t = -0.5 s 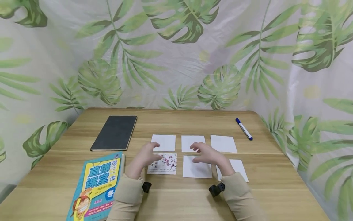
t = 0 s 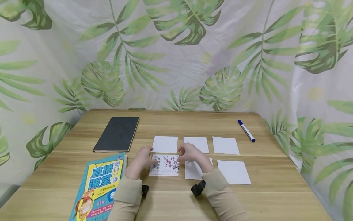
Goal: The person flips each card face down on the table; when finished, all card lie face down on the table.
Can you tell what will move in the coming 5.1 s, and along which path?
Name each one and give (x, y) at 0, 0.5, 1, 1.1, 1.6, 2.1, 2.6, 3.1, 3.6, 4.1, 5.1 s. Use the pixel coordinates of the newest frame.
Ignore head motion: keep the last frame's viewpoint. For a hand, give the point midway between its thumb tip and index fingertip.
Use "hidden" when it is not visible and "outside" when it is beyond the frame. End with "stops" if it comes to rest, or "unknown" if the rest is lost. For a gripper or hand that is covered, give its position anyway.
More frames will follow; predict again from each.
card with plum blossom print and white back: (164, 165) (164, 165) (164, 165) (164, 165) (164, 165) (164, 165) (164, 165) (165, 165) (165, 166) (165, 165) (165, 156)
left hand: (149, 155) (149, 158) (151, 160) (151, 160) (152, 160) (152, 160) (152, 160) (152, 159) (153, 158) (153, 162) (157, 146)
right hand: (172, 155) (170, 157) (170, 159) (170, 159) (170, 159) (170, 160) (169, 158) (170, 159) (170, 159) (171, 154) (162, 155)

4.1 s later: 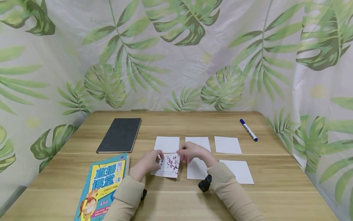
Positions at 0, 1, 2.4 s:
card with plum blossom print and white back: (166, 165) (167, 156) (164, 166)
left hand: (155, 162) (158, 146) (154, 160)
right hand: (173, 154) (163, 155) (166, 163)

